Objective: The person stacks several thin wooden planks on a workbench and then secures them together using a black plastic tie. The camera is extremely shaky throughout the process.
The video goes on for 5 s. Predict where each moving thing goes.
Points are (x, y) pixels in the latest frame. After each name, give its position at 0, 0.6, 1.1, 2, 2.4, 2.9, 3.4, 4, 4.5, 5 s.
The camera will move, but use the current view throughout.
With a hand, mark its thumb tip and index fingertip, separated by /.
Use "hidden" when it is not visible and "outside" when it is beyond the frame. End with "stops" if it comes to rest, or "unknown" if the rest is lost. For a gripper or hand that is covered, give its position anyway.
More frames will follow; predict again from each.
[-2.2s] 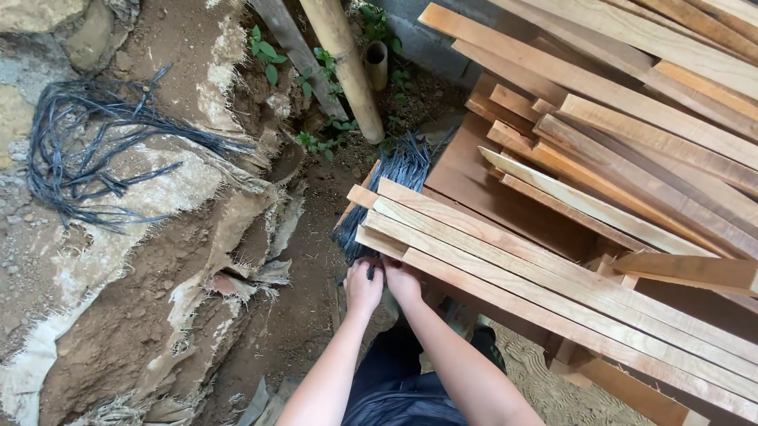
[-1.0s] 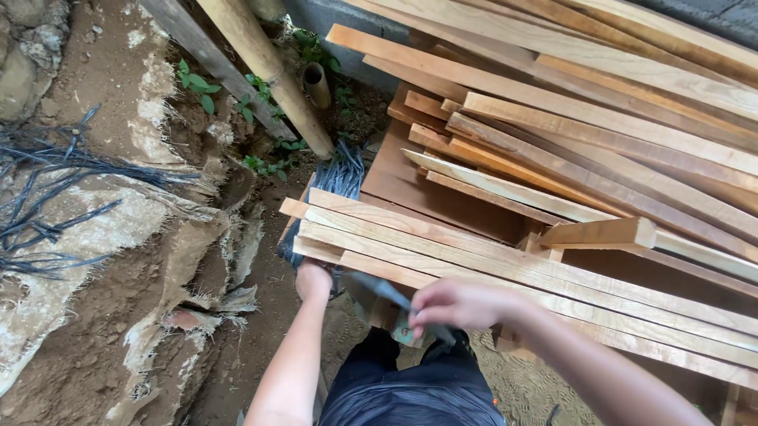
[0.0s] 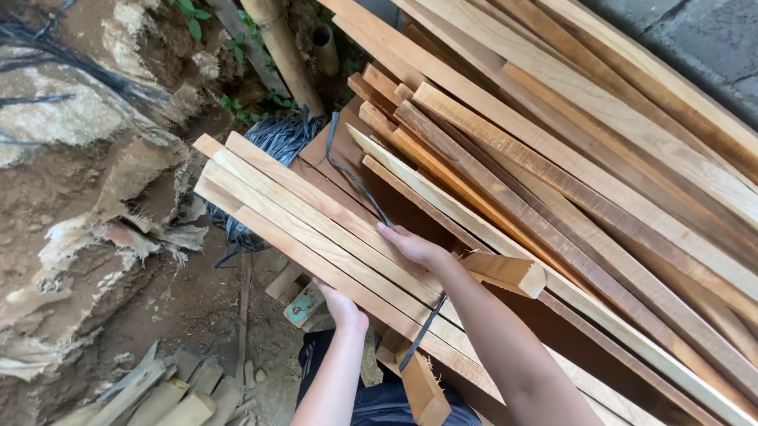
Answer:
black plastic tie strip: (405, 246) (401, 238) (406, 241) (416, 247) (429, 272) (438, 279) (407, 262) (417, 259) (412, 259) (409, 257)
left hand: (314, 278)/(334, 266) (346, 259)/(342, 263) (326, 256)/(358, 249) (350, 307)/(359, 304) (368, 331)/(373, 320) (363, 347)/(373, 338) (399, 298)/(397, 306) (445, 267)/(444, 257) (437, 238)/(422, 242) (428, 260)/(426, 246)
right hand: (380, 225)/(392, 228) (374, 233)/(382, 238) (403, 242)/(401, 239) (416, 249)/(424, 246) (430, 262)/(422, 261) (430, 263)/(428, 259) (416, 248)/(411, 251) (402, 271)/(403, 258) (409, 267)/(406, 256) (421, 242)/(411, 246)

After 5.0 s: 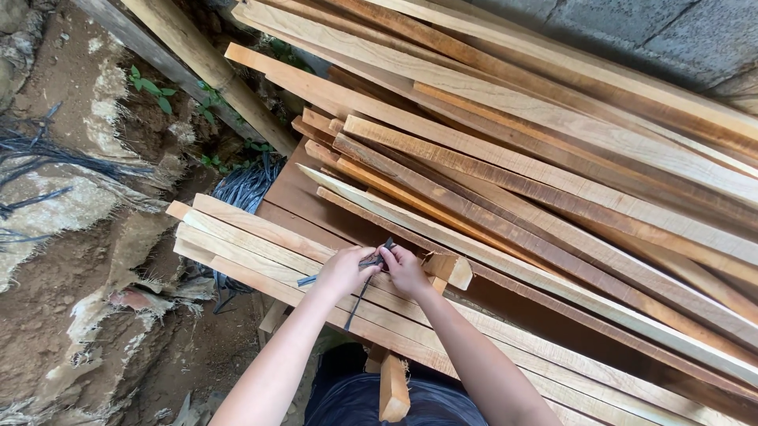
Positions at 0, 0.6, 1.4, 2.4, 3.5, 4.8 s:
left hand: (380, 268)/(379, 255) (378, 272)/(374, 270) (370, 272)/(368, 269) (375, 260)/(364, 269) (371, 259)/(366, 274) (368, 270)/(357, 280)
right hand: (381, 250)/(375, 256) (379, 248)/(373, 253) (374, 269)/(366, 256) (378, 255)/(372, 251) (377, 265)/(379, 274) (380, 254)/(374, 262)

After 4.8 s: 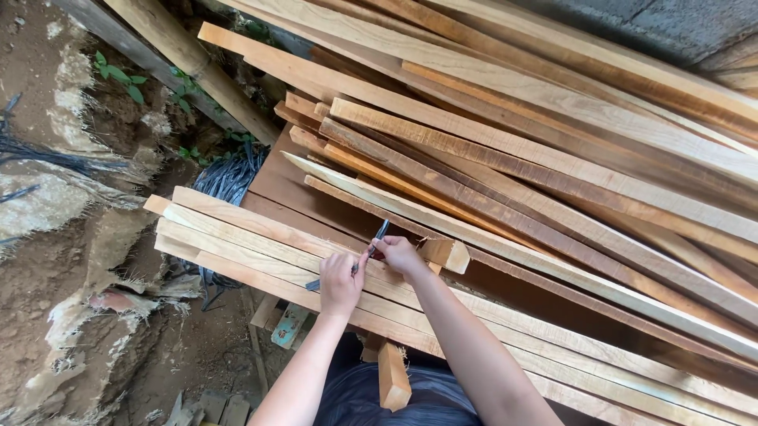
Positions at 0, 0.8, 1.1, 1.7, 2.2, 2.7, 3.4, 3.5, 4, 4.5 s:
left hand: (366, 256)/(356, 268) (360, 277)/(356, 294) (359, 275)/(357, 293) (361, 243)/(366, 247) (369, 253)/(364, 249) (367, 241)/(365, 244) (358, 240)/(367, 246) (348, 254)/(360, 263) (375, 292)/(371, 315) (366, 252)/(362, 255)
right hand: (375, 240)/(369, 248) (372, 235)/(366, 241) (376, 235)/(370, 241) (379, 233)/(373, 240) (379, 231)/(374, 238) (381, 234)/(376, 240) (373, 234)/(369, 238) (376, 233)/(371, 240) (383, 227)/(379, 231) (380, 226)/(376, 231)

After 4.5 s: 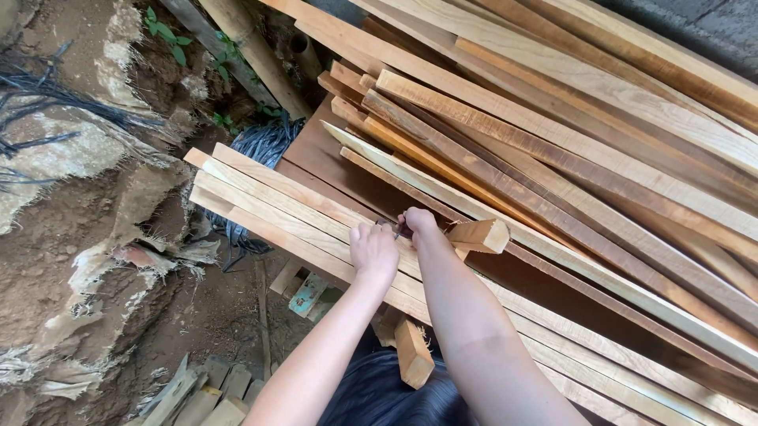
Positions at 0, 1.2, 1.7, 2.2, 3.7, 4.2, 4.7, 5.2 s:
black plastic tie strip: (396, 232) (390, 248) (392, 245) (395, 239) (400, 248) (404, 245) (399, 232) (401, 219)
left hand: (393, 234)/(388, 236) (383, 263)/(377, 271) (383, 258)/(378, 268) (383, 259)/(377, 269) (393, 265)/(388, 275) (375, 242)/(379, 256) (411, 173)/(409, 193) (414, 214)/(406, 214)
right hand: (408, 214)/(403, 218) (401, 214)/(394, 222) (400, 218)/(395, 224) (402, 218)/(395, 227) (404, 221)/(400, 227) (409, 208)/(400, 212) (398, 221)/(395, 232) (401, 222)/(395, 229)

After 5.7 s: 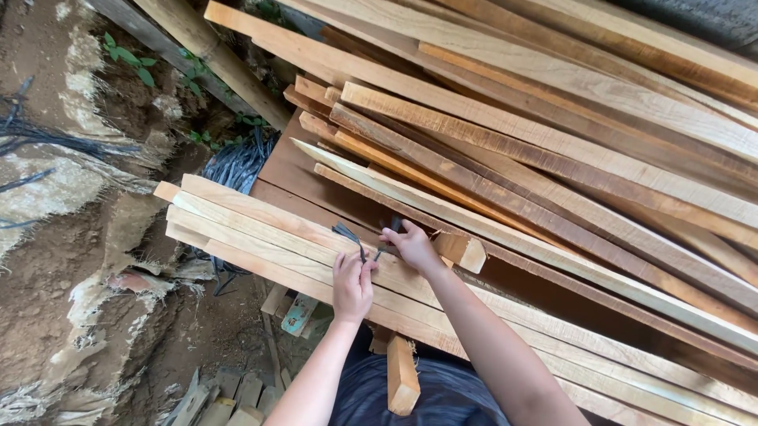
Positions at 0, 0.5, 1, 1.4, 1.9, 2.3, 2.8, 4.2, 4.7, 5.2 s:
left hand: (369, 264)/(373, 268) (375, 266)/(371, 270) (375, 263)/(371, 268) (376, 270)/(374, 272) (374, 267)/(373, 268) (377, 276)/(359, 243) (375, 263)/(376, 244) (376, 257)/(378, 263) stops
right hand: (389, 232)/(394, 220) (392, 233)/(397, 223) (380, 241)/(378, 248) (386, 229)/(382, 239) (382, 232)/(379, 241) (383, 227)/(380, 237) (381, 226)/(377, 237) (387, 221)/(381, 231) (389, 231)/(385, 237) (391, 215)/(385, 225)

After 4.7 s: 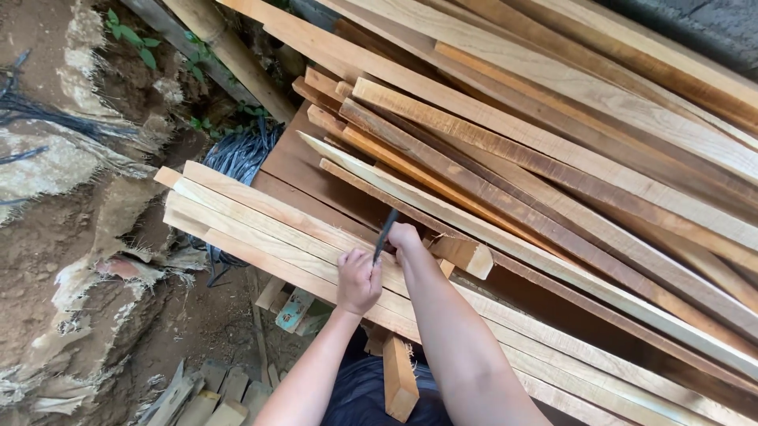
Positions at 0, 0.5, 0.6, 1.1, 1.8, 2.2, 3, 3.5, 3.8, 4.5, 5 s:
left hand: (378, 262)/(378, 267) (371, 255)/(373, 266) (365, 242)/(372, 256) (389, 224)/(384, 230) (374, 252)/(373, 250) (376, 245)/(376, 250) (384, 251)/(378, 253) (387, 248)/(381, 251) (385, 249)/(380, 253) (373, 246)/(367, 246) (388, 246)/(378, 245)
right hand: (387, 231)/(382, 236) (390, 216)/(384, 226) (385, 219)/(379, 226) (381, 242)/(379, 251) (385, 240)/(384, 248) (384, 247)/(384, 249) (389, 250)/(386, 247) (381, 264)/(388, 261) (389, 253)/(392, 247) (395, 281)/(404, 280) (391, 239)/(390, 244)

